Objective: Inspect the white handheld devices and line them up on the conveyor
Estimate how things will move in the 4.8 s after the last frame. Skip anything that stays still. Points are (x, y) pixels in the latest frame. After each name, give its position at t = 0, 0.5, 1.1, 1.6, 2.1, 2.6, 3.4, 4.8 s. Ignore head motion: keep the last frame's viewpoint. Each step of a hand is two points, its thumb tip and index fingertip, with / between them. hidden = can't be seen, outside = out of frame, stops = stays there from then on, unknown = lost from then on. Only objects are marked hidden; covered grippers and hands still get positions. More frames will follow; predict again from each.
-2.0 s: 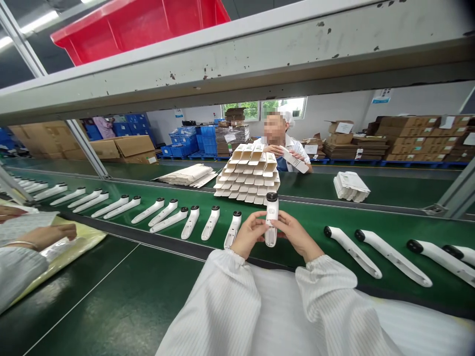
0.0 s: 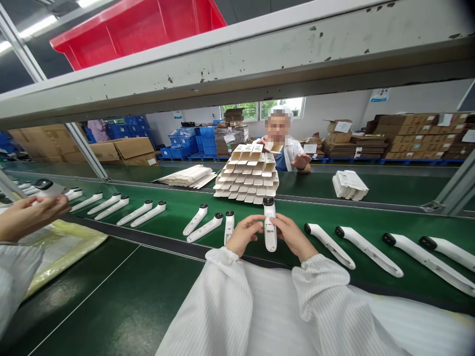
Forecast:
white handheld thermometer: (292, 235) (317, 241) stops
white handheld thermometer: (269, 223) (274, 226) (294, 234) (319, 244) stops
white handheld thermometer: (229, 227) (245, 228) (271, 224) (276, 224) (302, 231) stops
white handheld thermometer: (205, 227) (205, 227) (227, 231) (253, 228) (266, 225) (266, 229) (300, 226) (347, 248)
white handheld thermometer: (195, 220) (195, 220) (195, 220) (195, 220) (240, 221) (246, 231) (240, 225) (243, 283)
left hand: (263, 223)/(262, 216) (246, 226)/(248, 227) (247, 230)/(245, 218) (256, 221)/(256, 218) (237, 235)/(239, 221) (249, 224)/(257, 222) (246, 211)/(262, 212) (199, 187)/(199, 184)
right hand: (269, 217)/(265, 218) (276, 228)/(277, 228) (268, 217)/(263, 220) (275, 224)/(275, 220) (265, 226)/(263, 221) (269, 233)/(257, 217) (309, 232)/(309, 232) (245, 281)/(231, 278)

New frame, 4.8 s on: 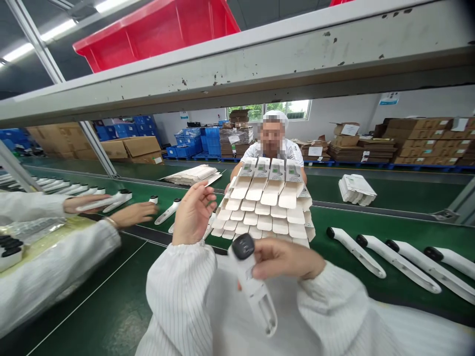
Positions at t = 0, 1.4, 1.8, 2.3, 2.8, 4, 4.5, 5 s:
white handheld thermometer: (252, 282) (227, 317) (225, 288) (250, 238) (257, 237) (308, 245) stops
white handheld thermometer: hidden (223, 221) (219, 219) (228, 218) (240, 228) (263, 229) (278, 225) (316, 246)
white handheld thermometer: (208, 221) (208, 221) (208, 221) (208, 221) (208, 221) (247, 226) (264, 221) (266, 227)
white handheld thermometer: (193, 221) (193, 221) (193, 221) (193, 221) (193, 221) (193, 221) (193, 221) (257, 226)
left hand: (207, 186)/(207, 183) (221, 228)/(216, 224) (220, 229)/(218, 222) (231, 225)/(231, 217) (239, 222)/(247, 221) (253, 239)/(249, 226) (265, 228)/(266, 222) (252, 239)/(253, 226)
right hand: (252, 280)/(238, 277) (222, 299)/(218, 302) (227, 269)/(220, 271) (247, 236)/(252, 232) (257, 228)/(255, 230) (263, 224)/(264, 222) (273, 224)/(274, 216) (268, 223)/(268, 217)

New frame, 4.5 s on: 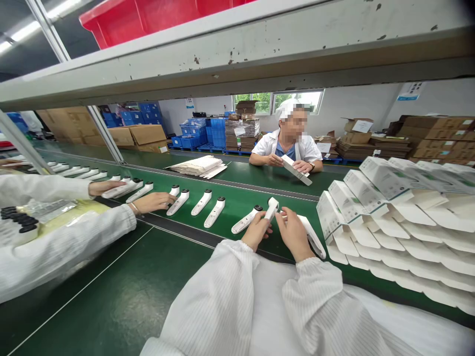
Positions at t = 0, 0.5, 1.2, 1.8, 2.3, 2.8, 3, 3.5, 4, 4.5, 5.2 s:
white handheld thermometer: (285, 218) (446, 267) stops
white handheld thermometer: (270, 213) (274, 218) (293, 227) (313, 236) stops
white handheld thermometer: (246, 220) (261, 218) (262, 215) (277, 220) (322, 234) (446, 274) stops
white handheld thermometer: (215, 212) (215, 212) (215, 212) (246, 217) (266, 218) (275, 226) (281, 220) (308, 230) (372, 252) stops
white handheld thermometer: (201, 202) (201, 202) (201, 202) (201, 202) (201, 202) (250, 215) (259, 221) (278, 214) (290, 222) (288, 216) (444, 269)
white handheld thermometer: hidden hidden (188, 201) (188, 201) (188, 201) (188, 201) (188, 201) (188, 201) (233, 206) (258, 215) (278, 215)
left hand: (269, 220)/(270, 214) (255, 230)/(257, 218) (266, 214)/(266, 213) (249, 216)/(252, 221) (256, 217)/(257, 210) (251, 221)/(246, 215) (265, 229)/(265, 224) (270, 233)/(275, 217) (241, 215)/(235, 204) (254, 214)/(262, 214) (246, 213)/(247, 206)
right hand: (277, 217)/(279, 209) (273, 216)/(273, 210) (277, 214)/(279, 210) (279, 221)/(280, 227) (269, 218)/(267, 210) (275, 218)/(276, 219) (285, 224)/(285, 218) (274, 217)/(274, 213) (290, 216)/(275, 204) (287, 222)/(287, 223) (274, 214)/(270, 212)

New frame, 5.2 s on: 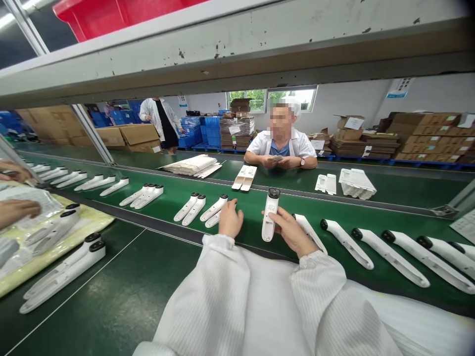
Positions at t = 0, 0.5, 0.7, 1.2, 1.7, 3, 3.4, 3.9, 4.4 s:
white handheld thermometer: (270, 214) (282, 216) (284, 216) (317, 235) stops
white handheld thermometer: (217, 217) (248, 218) (260, 217) (270, 219) (283, 216) (430, 258) stops
white handheld thermometer: (213, 208) (213, 208) (213, 208) (242, 208) (258, 218) hidden (408, 259) stops
white handheld thermometer: (194, 210) (194, 210) (194, 210) (194, 210) (194, 210) (277, 216) (279, 219) (358, 243) (358, 243)
white handheld thermometer: (186, 207) (186, 207) (186, 207) (186, 207) (186, 207) (186, 207) (251, 211) (263, 224) (279, 218)
white handheld thermometer: hidden hidden hidden hidden hidden (201, 208) (201, 208) (201, 208) (220, 208)
left hand: (241, 212)/(242, 204) (247, 212)/(253, 214) (262, 215)/(261, 207) (241, 221)/(240, 209) (260, 218)/(260, 214) (265, 217)/(267, 207) (251, 224)/(249, 213) (266, 225)/(264, 216) (232, 211)/(229, 202)
right hand: (269, 212)/(266, 210) (283, 221)/(284, 224) (277, 215)/(278, 210) (271, 210)/(265, 214) (278, 217)/(280, 209) (270, 216)/(268, 210) (274, 211)/(271, 214) (270, 219)/(271, 212) (284, 228)/(285, 226)

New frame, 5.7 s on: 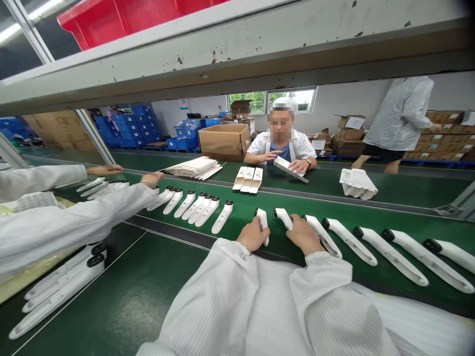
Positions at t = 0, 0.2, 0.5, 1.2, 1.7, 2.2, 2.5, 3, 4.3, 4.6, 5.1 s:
white handheld thermometer: (284, 218) (289, 217) (309, 234) (309, 234) (309, 234) (309, 234) (309, 234) (309, 234) (309, 234) hidden hidden
white handheld thermometer: (262, 223) (272, 225) (272, 225) (272, 225) (272, 225) (272, 225) (272, 225) (272, 225) (272, 225) (272, 225) hidden
white handheld thermometer: (222, 217) (222, 217) (236, 211) (258, 219) (276, 218) (401, 259) stops
white handheld thermometer: (207, 211) (207, 211) (207, 211) (230, 211) (254, 221) (265, 221) (274, 220) (338, 248) stops
white handheld thermometer: (200, 209) (200, 209) (200, 209) (200, 209) (200, 209) (200, 209) (200, 209) (259, 216) (304, 235) stops
white handheld thermometer: (193, 207) (193, 207) (193, 207) (193, 207) (193, 207) (193, 207) (193, 207) (246, 215) (286, 229) stops
white handheld thermometer: (185, 204) (185, 204) (185, 204) (185, 204) (185, 204) (185, 204) (185, 204) (185, 204) (260, 212) (265, 220) (279, 222)
white handheld thermometer: (173, 202) (173, 202) (173, 202) (173, 202) (173, 202) (173, 202) (173, 202) (173, 202) (241, 212) (246, 217) (271, 231)
white handheld thermometer: hidden hidden hidden hidden (187, 207) (187, 207) (187, 207) (187, 207) (187, 207) (187, 207) (244, 209)
left hand: (267, 230)/(260, 221) (258, 218)/(260, 216) (234, 217)/(229, 208) (236, 223)/(229, 213) (259, 228)/(254, 219) (230, 209)/(233, 207) (238, 222)/(237, 217) (250, 230)/(243, 221) (248, 229)/(243, 219) (258, 229)/(249, 222) (253, 220)/(257, 215)
right hand: (289, 232)/(291, 220) (291, 217)/(294, 210) (254, 232)/(249, 230) (260, 230)/(265, 224) (283, 231)/(285, 219) (272, 227)/(272, 222) (279, 225)/(280, 214) (267, 229)/(266, 223) (261, 227)/(261, 223) (269, 235)/(275, 223) (288, 234)/(288, 222)

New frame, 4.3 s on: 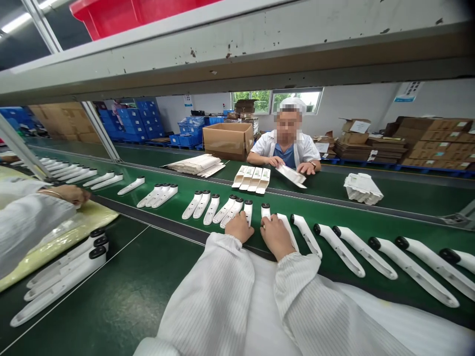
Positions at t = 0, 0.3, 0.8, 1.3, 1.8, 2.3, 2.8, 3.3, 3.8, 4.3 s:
white handheld thermometer: (266, 212) (271, 220) (285, 223) (308, 236) stops
white handheld thermometer: (247, 211) (253, 216) (280, 231) stops
white handheld thermometer: (232, 213) (232, 213) (252, 207) (262, 214) (271, 220) (281, 218) (307, 236) stops
white handheld thermometer: (224, 210) (224, 210) (224, 210) (224, 210) (253, 214) (277, 229) stops
white handheld thermometer: (212, 209) (212, 209) (212, 209) (237, 208) (242, 211) (250, 220) (265, 215) (275, 221) (282, 219) (297, 233)
white handheld thermometer: (202, 205) (202, 205) (202, 205) (202, 205) (202, 205) (202, 205) (202, 205) (263, 213) (259, 218) (279, 230)
white handheld thermometer: (192, 205) (192, 205) (192, 205) (192, 205) (192, 205) (192, 205) (243, 210) (249, 210) (249, 210) (249, 219)
white handheld thermometer: hidden hidden hidden (188, 202) (188, 202) (188, 202) (188, 202) (188, 202) (188, 202) (237, 207)
left hand: (251, 228)/(246, 218) (261, 229)/(252, 221) (256, 220)/(260, 214) (248, 224)/(248, 216) (253, 231)/(245, 222) (248, 213)/(252, 210) (251, 222)/(246, 216) (267, 230)/(260, 220) (267, 232)/(259, 216) (241, 221)/(233, 211)
right hand: (264, 227)/(264, 223) (271, 235)/(278, 224) (291, 235)/(291, 224) (252, 231)/(252, 227) (270, 237)/(277, 224) (277, 219)/(274, 214) (262, 230)/(260, 226) (274, 236)/(279, 224) (290, 230)/(288, 224) (250, 231)/(254, 220)

